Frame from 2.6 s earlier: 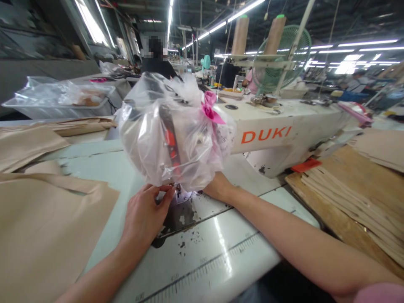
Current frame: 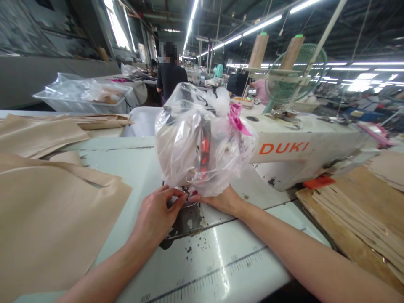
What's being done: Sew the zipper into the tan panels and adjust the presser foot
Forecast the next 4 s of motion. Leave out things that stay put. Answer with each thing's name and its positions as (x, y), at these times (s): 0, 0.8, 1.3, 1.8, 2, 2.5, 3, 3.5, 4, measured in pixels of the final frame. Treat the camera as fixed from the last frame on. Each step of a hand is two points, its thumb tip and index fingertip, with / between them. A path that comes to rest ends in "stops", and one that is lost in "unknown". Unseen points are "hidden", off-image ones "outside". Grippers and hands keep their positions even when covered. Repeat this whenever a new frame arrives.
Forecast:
right hand: (191, 199)/(190, 185) (204, 185)/(198, 181) (202, 186)/(198, 183) (202, 186)/(200, 186) (201, 186)/(199, 186) (200, 184)/(199, 184) (199, 185)/(196, 180) (197, 188)/(197, 184) (191, 192)/(193, 185)

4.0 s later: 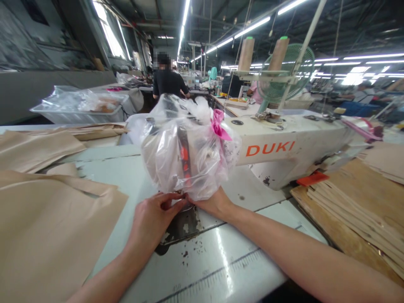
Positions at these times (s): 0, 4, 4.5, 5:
tan fabric panel with zipper slit: (49, 232) (138, 223) (120, 272) outside
left hand: (183, 198)/(180, 200) (75, 214)/(79, 199) (60, 226)/(55, 235) outside/(21, 249)

